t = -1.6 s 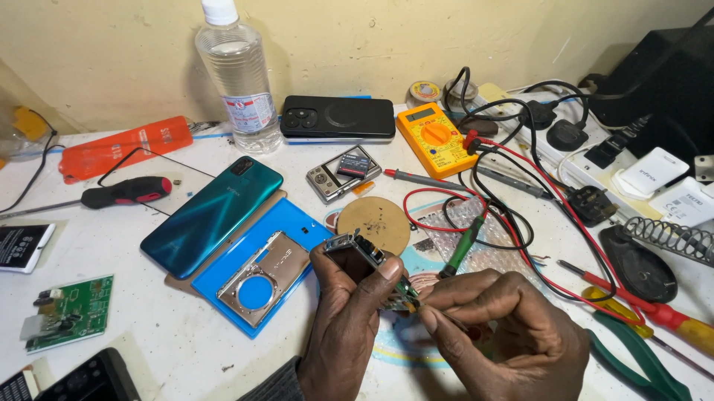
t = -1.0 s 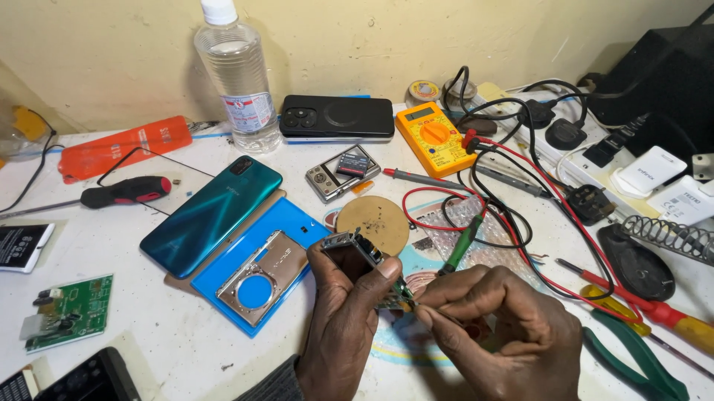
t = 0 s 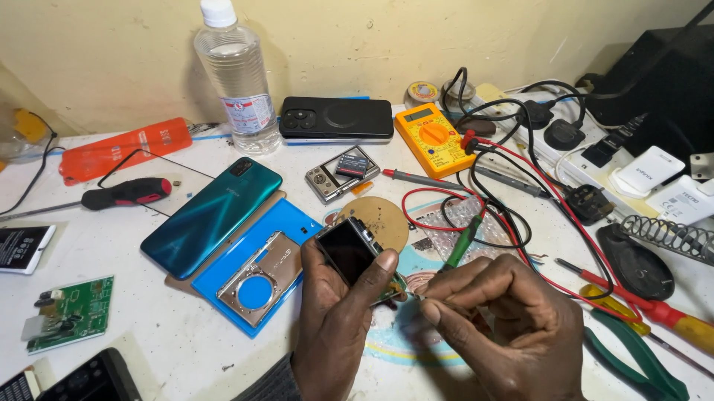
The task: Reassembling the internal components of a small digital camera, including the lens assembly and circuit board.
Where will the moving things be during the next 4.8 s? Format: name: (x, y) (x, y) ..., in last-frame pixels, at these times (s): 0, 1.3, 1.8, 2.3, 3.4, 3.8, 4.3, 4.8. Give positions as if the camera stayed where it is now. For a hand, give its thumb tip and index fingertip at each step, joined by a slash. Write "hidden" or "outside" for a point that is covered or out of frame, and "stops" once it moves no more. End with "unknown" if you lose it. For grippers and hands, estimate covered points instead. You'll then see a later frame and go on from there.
opened digital camera body with screen and circuit board: (359, 261) (345, 255) (348, 253) (356, 240) (357, 243) (359, 244) (343, 248) (352, 260)
small green-handled screwdriver: (459, 252) (459, 252) (459, 270) (520, 226) (483, 288) (482, 288) (480, 271) (424, 265)
small thin metal blade: (422, 296) (436, 298) (424, 327) stops
left hand: (388, 254)/(348, 204) (367, 251)/(304, 223) (391, 278)/(330, 210) (350, 241)/(335, 206) (362, 243)/(361, 211) (366, 245)/(362, 214) (370, 244)/(348, 215) (376, 266)/(362, 221)
right hand: (426, 310)/(449, 315) (431, 293)/(441, 295) (480, 270)/(445, 261) (514, 243)/(550, 215) (474, 281)/(477, 277) (470, 282)/(475, 278) (486, 268)/(494, 256) (418, 290)/(414, 247)

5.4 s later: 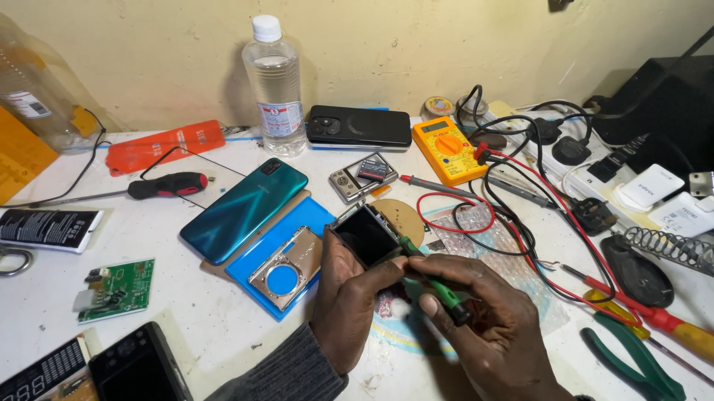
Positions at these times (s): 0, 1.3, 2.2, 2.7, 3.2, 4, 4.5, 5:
opened digital camera body with screen and circuit board: (371, 242) (370, 237) (380, 237) (376, 236) (375, 231) (362, 222) (394, 234) (392, 240)
small green-handled screwdriver: (433, 281) (470, 272) (497, 276) (503, 267) (487, 253) (489, 246) (507, 240) (504, 240)
left hand: (399, 254)/(351, 204) (401, 251)/(361, 220) (409, 256)/(371, 223) (405, 253)/(366, 220) (399, 246)/(368, 213) (393, 236)/(353, 201) (429, 258)/(419, 214) (427, 262)/(403, 232)
right hand: (427, 301)/(415, 263) (475, 275)/(479, 263) (488, 261)/(470, 252) (490, 260)/(487, 252) (480, 247)/(478, 232) (473, 245)/(476, 232) (490, 236)/(487, 229) (493, 240)/(495, 230)

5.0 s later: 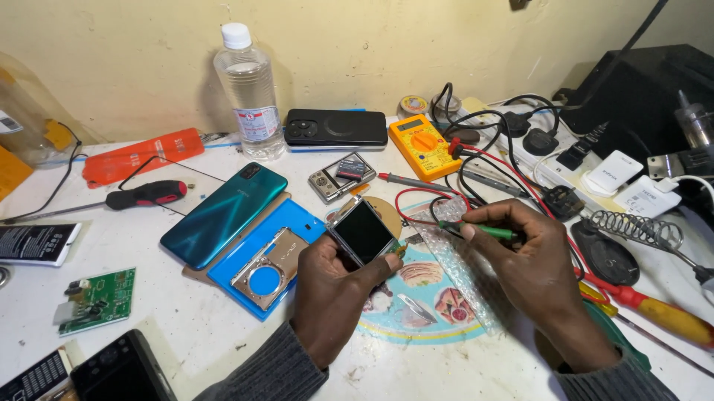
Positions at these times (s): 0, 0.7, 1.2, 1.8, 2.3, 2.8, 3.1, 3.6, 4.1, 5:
opened digital camera body with screen and circuit board: (366, 236) (361, 232) (358, 230) (364, 245) (365, 247) (365, 248) (366, 248) (368, 249) (373, 250) (391, 254)
small green-handled screwdriver: (463, 228) (439, 233) stops
small thin metal blade: (416, 307) (412, 309) (418, 273) (429, 263) (429, 268) (429, 269) (428, 271) (423, 271) (435, 257) (467, 235)
left hand: (399, 255)/(378, 228) (390, 251)/(376, 222) (387, 233)/(385, 206) (395, 240)/(386, 222) (399, 240)/(388, 219) (404, 242)/(392, 224) (408, 239)/(396, 242) (401, 237)/(394, 224) (387, 236)/(389, 208) (391, 238)/(366, 235)
right hand: (464, 230)/(465, 221) (409, 317)/(416, 311) (423, 276)/(424, 280) (428, 270)/(438, 263) (418, 274)/(429, 269) (416, 275)/(427, 268) (417, 280)/(427, 270) (414, 282)/(425, 271) (428, 262)/(443, 256) (470, 244)/(479, 240)

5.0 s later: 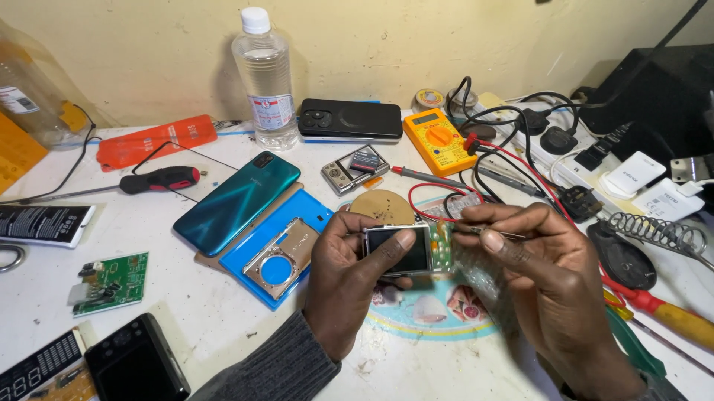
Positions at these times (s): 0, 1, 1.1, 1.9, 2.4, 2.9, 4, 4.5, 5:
opened digital camera body with screen and circuit board: (406, 248) (397, 244) (397, 245) (396, 248) (394, 248) (405, 245) (432, 272) stops
small thin metal blade: (486, 232) (448, 264) (448, 265) (443, 259) (441, 257) (458, 238) (445, 263) (454, 261) (447, 268)
left hand: (407, 232)/(380, 228) (408, 240)/(412, 211) (409, 240)/(411, 210) (399, 229)/(410, 210) (391, 223)/(404, 208) (384, 220)/(404, 212) (440, 276)/(415, 228) (446, 287)/(420, 241) (446, 284)/(415, 245)
right hand: (488, 242)/(498, 238) (470, 270)/(449, 264) (466, 270)/(447, 265) (468, 278)/(434, 263) (466, 282)/(442, 265) (463, 249)/(465, 234) (459, 276)/(481, 281) (459, 269)/(481, 277) (458, 277)/(472, 282)

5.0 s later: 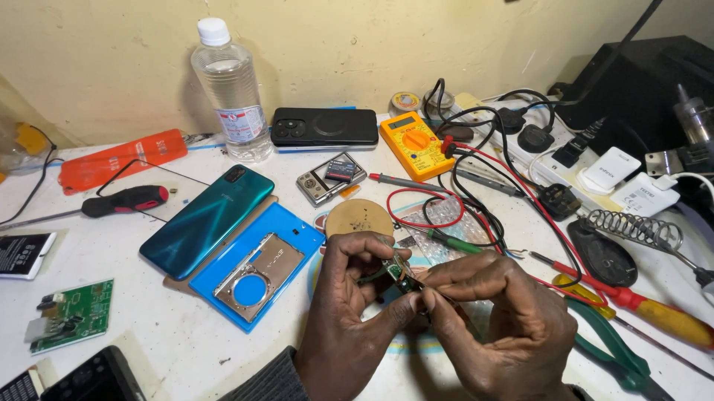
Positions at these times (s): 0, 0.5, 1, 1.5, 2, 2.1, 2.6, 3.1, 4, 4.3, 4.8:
opened digital camera body with screen and circuit board: (407, 290) (395, 286) (394, 288) (411, 292) (400, 280) (400, 281) (402, 287) (406, 291) (393, 286) (397, 290) (399, 292)
small thin metal blade: (418, 282) (404, 279) (403, 267) (454, 266) hidden hidden hidden hidden (444, 229) (441, 253) (443, 255)
left hand: (421, 297)/(388, 257) (405, 289)/(378, 257) (415, 293)/(381, 257) (409, 322)/(392, 234) (411, 312)/(390, 234) (414, 312)/(391, 234) (418, 316)/(397, 237) (420, 311)/(397, 237) (391, 263)/(385, 215) (392, 267)/(391, 245) (396, 272)/(398, 251)
right hand: (429, 291)/(444, 296) (397, 294)/(417, 313) (400, 305)/(415, 319) (456, 268)/(486, 280) (405, 300)/(422, 256) (400, 302)/(416, 261) (414, 289)/(419, 266) (428, 282)/(430, 286) (465, 240)/(460, 225) (454, 251)/(453, 237) (456, 252)/(454, 235)

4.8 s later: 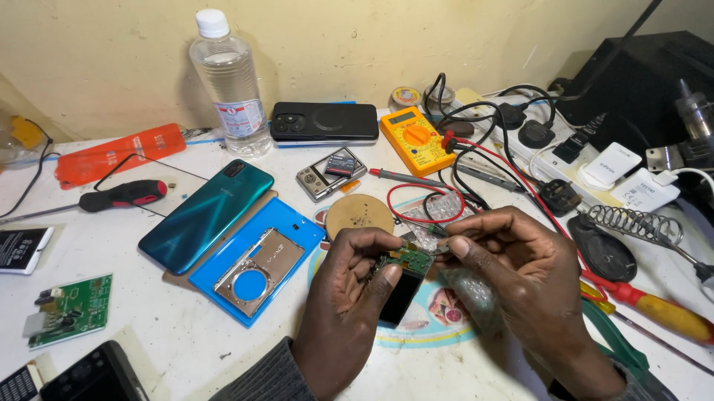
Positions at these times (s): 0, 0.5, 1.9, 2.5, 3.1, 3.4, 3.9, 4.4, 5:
opened digital camera body with screen and circuit board: (398, 285) (403, 291) (408, 293) (410, 294) (399, 264) (409, 278) (424, 282) (392, 268) (388, 275)
small thin metal blade: (443, 248) (448, 257) (449, 257) (449, 256) (451, 244) (441, 257) (442, 263) (443, 240) (430, 248)
left hand: (395, 266)/(397, 244) (405, 272)/(411, 249) (411, 283)/(423, 260) (415, 284)/(427, 261) (394, 273)/(408, 264) (429, 292)/(431, 296) (444, 314)/(442, 309) (388, 260)/(373, 232) (382, 249)/(375, 225)
right hand: (455, 245)/(453, 228) (457, 251)/(450, 237) (452, 254)/(443, 236) (450, 255)/(443, 238) (465, 243)/(456, 229) (445, 255)/(436, 245) (447, 260)/(435, 256) (446, 245)/(441, 229) (443, 250)/(453, 249)

